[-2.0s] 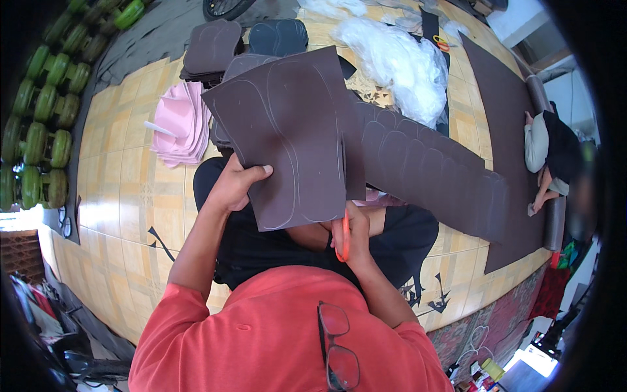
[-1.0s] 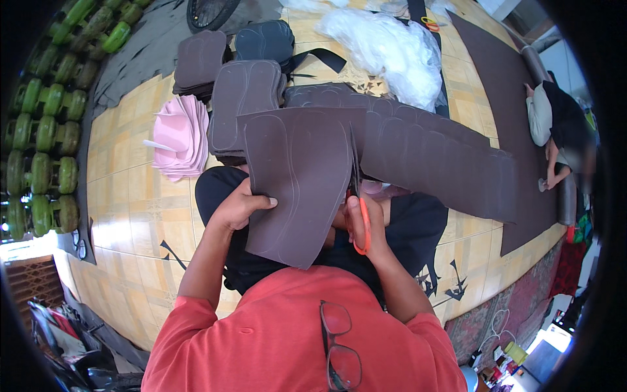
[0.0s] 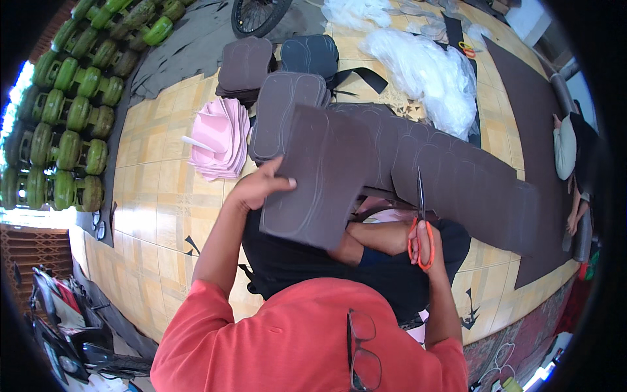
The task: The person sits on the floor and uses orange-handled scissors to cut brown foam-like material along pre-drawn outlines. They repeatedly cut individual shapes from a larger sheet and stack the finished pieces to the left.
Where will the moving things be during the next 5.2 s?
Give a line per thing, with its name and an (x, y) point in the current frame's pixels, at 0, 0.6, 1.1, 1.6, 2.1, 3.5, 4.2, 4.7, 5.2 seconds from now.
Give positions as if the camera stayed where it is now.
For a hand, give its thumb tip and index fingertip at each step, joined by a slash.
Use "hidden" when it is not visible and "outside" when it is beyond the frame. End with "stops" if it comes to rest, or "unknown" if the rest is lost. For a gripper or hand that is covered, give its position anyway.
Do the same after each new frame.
orange-handled scissors: (422, 221) (418, 219) (435, 219) (414, 233) (397, 238) (360, 233) (357, 232) (360, 238) (359, 239)
long brown sheet with outlines: (456, 186) (456, 186) (457, 182) (465, 179) (465, 183) (424, 168) (420, 168) (422, 170) (430, 174)
brown outlined foam piece: (315, 176) (287, 117) (285, 110) stops
brown outlined foam piece: hidden hidden hidden hidden hidden hidden (325, 149) (323, 161) (327, 172)
left hand: (294, 183)/(297, 158) (264, 130)/(251, 113) (396, 186)/(383, 196) (375, 177)/(374, 170) (391, 170)/(392, 172) (308, 161)/(310, 141) (303, 183)/(303, 169) (300, 196)/(301, 182) (303, 212)/(304, 200)
right hand: (422, 222)/(412, 239) (416, 219)/(408, 232) (430, 221)/(416, 227) (412, 231)/(398, 240) (398, 236)/(380, 248) (358, 231)/(346, 246) (352, 230)/(346, 246) (356, 235)/(346, 254) (359, 232)/(343, 252)

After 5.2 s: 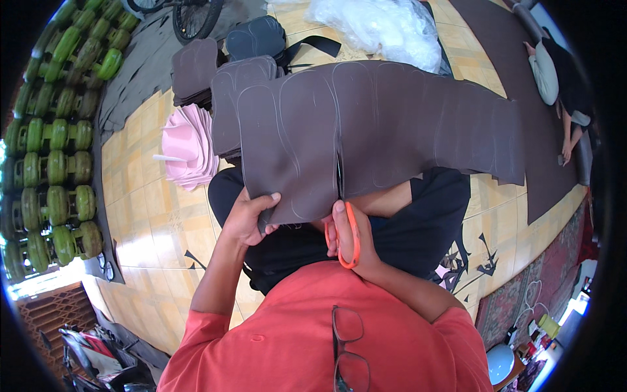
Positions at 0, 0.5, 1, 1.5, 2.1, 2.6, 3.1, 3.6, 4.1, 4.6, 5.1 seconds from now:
orange-handled scissors: (344, 209) (346, 207) (343, 184) (345, 169) (351, 148) (384, 177) (385, 180) (381, 179) (363, 193) (348, 186) (352, 187)
long brown sheet with outlines: (407, 122) (418, 127) (415, 128) (417, 126) (419, 123) (419, 123) (419, 123) (428, 127) (421, 112) (414, 104) (407, 112)
brown outlined foam piece: (291, 147) (294, 160) (284, 157) (272, 157) (241, 143) (237, 97) (249, 92) stops
left hand: (278, 195)/(277, 183) (279, 211)/(279, 198) (273, 214)/(274, 201) (268, 219)/(270, 206) (244, 186)/(244, 168) (230, 135)/(223, 123) (279, 123)/(267, 113) (329, 126)/(326, 124) (308, 104)/(312, 86) (285, 116)/(288, 101) (282, 129)/(284, 112)
right hand: (340, 201)/(331, 227) (339, 189)/(324, 213) (340, 180)/(328, 204) (341, 164)/(337, 190) (353, 143)/(346, 173) (385, 175)/(375, 195) (384, 179)/(375, 195) (380, 178)/(370, 195) (366, 189)/(348, 210) (341, 181)/(335, 192) (348, 184)/(341, 204)

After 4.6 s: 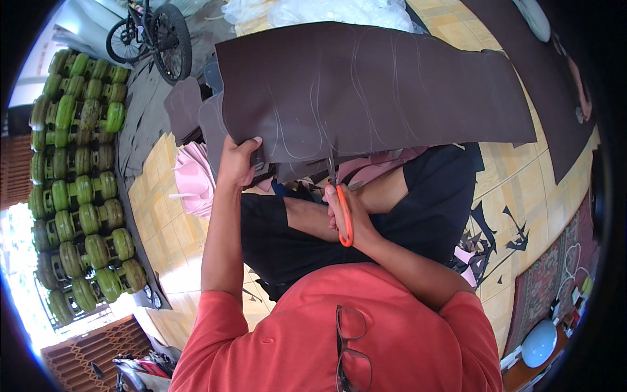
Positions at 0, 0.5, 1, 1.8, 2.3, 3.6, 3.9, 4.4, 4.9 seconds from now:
orange-handled scissors: (338, 191) (339, 192) (337, 191) (332, 197) (336, 182) (338, 149) (345, 140) (385, 166) (383, 161)
long brown sheet with outlines: (377, 90) (372, 101) (377, 108) (393, 115) (401, 113) (407, 116) (379, 107) (379, 107) (414, 100)
brown outlined foam piece: hidden hidden (235, 137) (232, 166) (246, 166) (230, 197) (145, 190) (194, 142) (200, 123)
left hand: (259, 140)/(259, 124) (260, 152)/(259, 135) (268, 168)/(268, 152) (277, 201)/(277, 187) (276, 209)/(277, 194) (275, 230)/(277, 215) (237, 194)/(237, 179) (227, 172)/(216, 163) (332, 137)/(318, 135)
right hand: (327, 189)/(329, 199) (331, 191)/(334, 211) (330, 190)/(332, 210) (327, 187)/(326, 213) (329, 174)/(324, 198) (327, 144)/(336, 172) (342, 137)/(343, 163) (385, 164)/(378, 185) (381, 160)/(373, 180)

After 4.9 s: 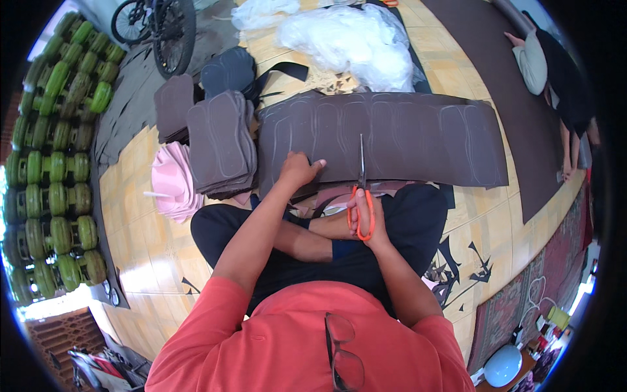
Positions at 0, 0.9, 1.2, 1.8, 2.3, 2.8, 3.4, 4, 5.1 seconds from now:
orange-handled scissors: (362, 191) (324, 220) (308, 211) (304, 215) (303, 213) (303, 223) (302, 222) (296, 214) (298, 192)
long brown sheet with outlines: (402, 139) (371, 106) (352, 123) (347, 133) (356, 148) (368, 157) (369, 162) (370, 160) (367, 149)
brown outlined foam piece: hidden hidden hidden hidden (252, 145) (254, 174) (249, 191) (248, 192) (235, 188)
left hand: (314, 161)/(301, 156) (247, 124)/(249, 110) (232, 146)/(234, 130) (232, 158)/(234, 143) (236, 179)/(238, 163) (245, 207)/(243, 191) (244, 227)/(245, 211) (244, 233)/(246, 221) (232, 240)/(238, 230)
right hand: (362, 190)/(350, 207) (321, 219)/(312, 235) (299, 208)/(299, 216) (300, 215)/(297, 235) (298, 212)/(296, 232) (293, 218)/(292, 235) (293, 217)/(289, 234) (293, 205)/(283, 232) (292, 190)/(294, 214)

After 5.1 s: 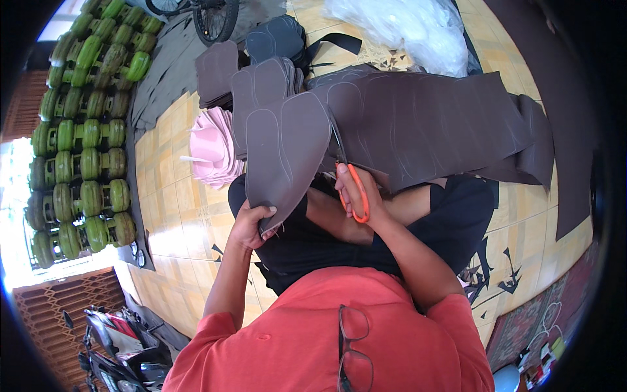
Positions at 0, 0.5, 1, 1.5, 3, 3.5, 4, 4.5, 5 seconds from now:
orange-handled scissors: (348, 168) (347, 156) (353, 156) (410, 187) (352, 196) (351, 198) (352, 198) (350, 196) (348, 192)
long brown sheet with outlines: (426, 130) (430, 125) (407, 126) (407, 126) (400, 110) (399, 116) (400, 124) (406, 134) (407, 139)
brown outlined foam piece: (284, 155) (272, 174) (232, 117) (246, 99) stops
brown outlined foam piece: hidden hidden hidden hidden hidden hidden (294, 121) (299, 141) (294, 154)
left hand: (271, 210)/(278, 201) (266, 220)/(273, 202) (242, 152)/(241, 137) (287, 146)/(278, 152) (277, 134)/(279, 117) (282, 145)/(284, 127) (279, 161)/(281, 145) (286, 186)/(287, 172) (287, 201)/(289, 187)
right hand: (342, 164)/(341, 190) (339, 150)/(339, 177) (355, 154)/(350, 180) (411, 189)/(399, 206) (344, 195)/(342, 204) (346, 197)/(342, 217) (344, 197)/(345, 217) (344, 191)/(336, 212) (343, 176)/(325, 197)

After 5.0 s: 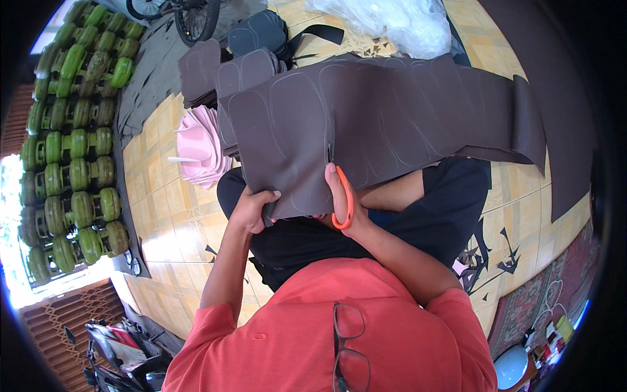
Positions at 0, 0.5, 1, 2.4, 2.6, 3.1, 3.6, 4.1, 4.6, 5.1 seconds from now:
orange-handled scissors: (339, 179) (337, 173) (335, 162) (337, 131) (338, 122) (396, 161) (391, 158) (390, 164) (371, 199) (401, 207)
long brown sheet with outlines: (397, 120) (395, 116) (392, 113) (397, 109) (372, 117) (372, 117) (396, 109) (409, 105) (377, 53) (440, 96)
brown outlined foam piece: (282, 145) (283, 151) (277, 149) (266, 166) (253, 161) (245, 97) stops
left hand: (277, 193)/(278, 179) (276, 200)/(276, 185) (272, 203)/(275, 189) (264, 218)/(268, 198) (250, 199)/(253, 175) (263, 139)/(254, 137) (325, 156)/(325, 153) (345, 148)/(347, 138) (293, 105)/(290, 92) (333, 129)/(331, 112)
right hand: (334, 163)/(316, 186) (332, 157)/(313, 175) (332, 152)/(324, 181) (325, 122)/(328, 151) (338, 119)/(335, 148) (396, 159)/(386, 179) (389, 156)/(381, 176) (385, 162)/(380, 180) (367, 201)/(362, 210) (395, 209)/(387, 211)

